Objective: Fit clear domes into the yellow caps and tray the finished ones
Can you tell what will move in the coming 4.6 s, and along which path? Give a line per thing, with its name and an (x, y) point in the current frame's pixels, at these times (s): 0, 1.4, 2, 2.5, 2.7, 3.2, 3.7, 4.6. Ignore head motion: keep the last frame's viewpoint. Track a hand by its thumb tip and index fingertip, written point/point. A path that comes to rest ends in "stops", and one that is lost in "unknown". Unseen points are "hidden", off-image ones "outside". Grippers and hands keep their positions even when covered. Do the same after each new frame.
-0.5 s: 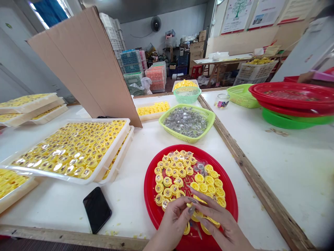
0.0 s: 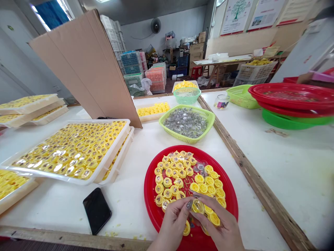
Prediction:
yellow cap: (197, 207) (193, 204) (195, 219) (194, 215) (197, 220) (190, 224) stops
clear plastic dome: (197, 206) (193, 204) (195, 219) (194, 215) (197, 220) hidden hidden hidden
clear plastic dome: hidden hidden hidden hidden hidden hidden (215, 178) (218, 191)
left hand: (192, 203)/(200, 200) (181, 199)/(188, 194) (189, 217)/(188, 202) (193, 214)/(196, 206) (196, 220)/(198, 209) (190, 214)/(195, 211) (196, 203)/(196, 194) (200, 207)/(192, 194)
right hand: (197, 213)/(196, 200) (200, 211)/(195, 197) (197, 219)/(195, 221) unknown

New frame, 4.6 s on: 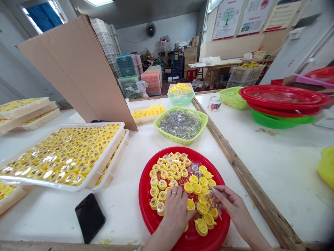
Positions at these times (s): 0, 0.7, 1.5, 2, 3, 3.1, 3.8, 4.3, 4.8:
yellow cap: (190, 205) (191, 205) (198, 204) (202, 205) (203, 210) (201, 213) (194, 214) (191, 213) (188, 213)
clear plastic dome: (211, 191) (213, 194) (200, 204) (202, 205) (203, 210) (200, 213) (193, 214) hidden hidden
left hand: (195, 208)/(187, 195) (190, 209)/(191, 200) (196, 212)/(199, 199) (198, 216)/(200, 195) (202, 219)/(201, 200) (203, 219)/(203, 202) (190, 209)/(197, 206) (189, 207)/(191, 208) (188, 192)/(188, 183)
right hand: (213, 190)/(211, 190) (215, 192)/(217, 195) (201, 203)/(203, 212) (204, 208)/(202, 213) (204, 212)/(198, 212) (202, 212)/(198, 215) (201, 205)/(196, 208) (191, 169)/(192, 169) (192, 165)/(191, 169)

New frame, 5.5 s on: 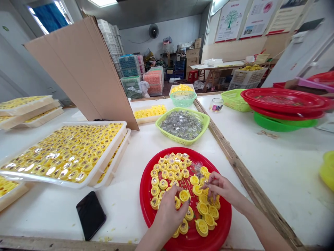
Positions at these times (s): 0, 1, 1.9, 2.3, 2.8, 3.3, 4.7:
yellow cap: (184, 196) (193, 199) (196, 210) (192, 210) (187, 189) hidden hidden
yellow cap: (197, 190) (197, 190) (197, 190) (197, 190) (197, 190) (197, 190) (199, 201)
clear plastic dome: (204, 185) (196, 200) (197, 209) (192, 210) hidden hidden hidden
clear plastic dome: hidden hidden hidden hidden (197, 170) (197, 169) (202, 199)
left hand: (186, 200)/(184, 192) (192, 204)/(193, 191) (196, 219)/(195, 207) (191, 212)/(195, 207) (185, 186)/(192, 185) (188, 186)/(193, 178) (208, 208)/(203, 199)
right hand: (205, 183)/(210, 183) (198, 199)/(200, 204) (202, 218)/(198, 212) (195, 213)/(191, 206) (202, 173)/(202, 173) (200, 173)/(202, 173) (206, 194)/(201, 186)

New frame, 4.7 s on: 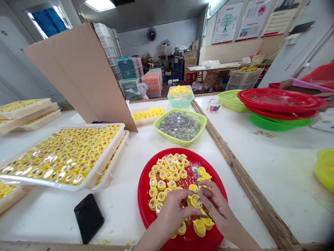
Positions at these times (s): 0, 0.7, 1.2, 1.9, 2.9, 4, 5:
yellow cap: (196, 202) (196, 210) (191, 239) (182, 220) hidden hidden hidden
yellow cap: (193, 188) (193, 188) (193, 188) (193, 188) (194, 196) (197, 210) (192, 221)
clear plastic dome: (199, 199) (196, 210) (190, 239) hidden hidden hidden hidden
clear plastic dome: hidden hidden hidden hidden (213, 191) (203, 211) (194, 221)
left hand: (205, 208)/(200, 199) (197, 214)/(203, 207) (191, 245)/(192, 232) (188, 230)/(191, 228) (200, 203)/(196, 191) (209, 221)/(207, 208) (187, 224)/(192, 214)
right hand: (202, 194)/(197, 186) (206, 206)/(204, 191) (193, 235)/(189, 216) (203, 196)/(194, 191) (215, 188)/(214, 187) (211, 205)/(209, 194) unknown

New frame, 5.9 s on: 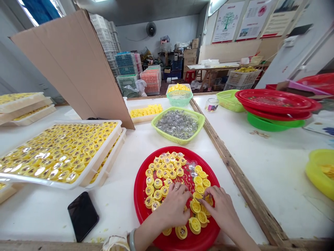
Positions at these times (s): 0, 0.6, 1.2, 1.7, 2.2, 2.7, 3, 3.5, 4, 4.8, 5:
yellow cap: (195, 206) (193, 208) (193, 205) (197, 209) (196, 214) (188, 219) (191, 183) hidden hidden (184, 186) (184, 186)
yellow cap: (197, 197) (197, 197) (197, 197) (197, 197) (197, 197) (197, 197) (197, 197) (197, 197) (197, 197) (193, 201) (196, 206)
clear plastic dome: hidden (211, 192) (205, 205) (201, 209) (196, 214) (189, 219) hidden hidden hidden hidden hidden
left hand: (190, 208)/(192, 198) (196, 216)/(195, 202) (194, 211)/(194, 202) (207, 219)/(201, 208) (204, 221)/(203, 213) (186, 220)/(188, 209) (191, 182)/(193, 178) (182, 182)/(183, 177) (193, 208)/(194, 197) (193, 208)/(194, 190) (199, 212)/(199, 198)
right hand: (199, 195)/(205, 198) (212, 192)/(212, 190) (211, 201)/(209, 198) (207, 203)/(201, 194) (208, 211)/(203, 192) (194, 217)/(190, 205) (205, 172)/(203, 167) (162, 157)/(164, 155) (164, 157)/(164, 154) (205, 198)/(198, 189) (202, 200)/(196, 195)

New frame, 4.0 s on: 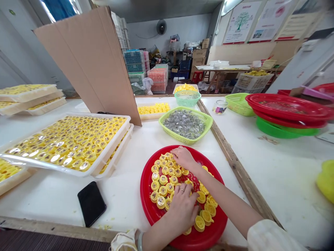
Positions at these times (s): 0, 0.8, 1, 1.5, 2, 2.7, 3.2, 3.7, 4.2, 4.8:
yellow cap: (201, 197) (199, 199) (203, 204) (203, 208) (205, 217) (187, 193) stops
yellow cap: (199, 223) (199, 223) (199, 223) (199, 223) (199, 223) (199, 223) (199, 223) (200, 224) (199, 210) (201, 205)
clear plastic dome: hidden (207, 197) (205, 201) (203, 208) (205, 217) hidden hidden hidden hidden hidden
clear plastic dome: hidden hidden hidden hidden hidden hidden hidden hidden (211, 200) (204, 201)
left hand: (198, 206)/(199, 196) (199, 206)/(200, 189) (205, 210)/(205, 196) (198, 207)/(204, 197) (198, 215)/(200, 200) (201, 240)/(200, 214) (204, 232)/(200, 214) (205, 237)/(202, 218) (198, 220)/(201, 206) (202, 213)/(204, 201)
right hand: (170, 155)/(170, 152) (212, 197)/(205, 188) (209, 199)/(203, 194) (212, 213)/(215, 201) (205, 218)/(203, 199) (191, 172)/(191, 173) (184, 160)/(184, 159) (187, 158)/(184, 158) (213, 204)/(209, 199) (210, 206)/(205, 201)

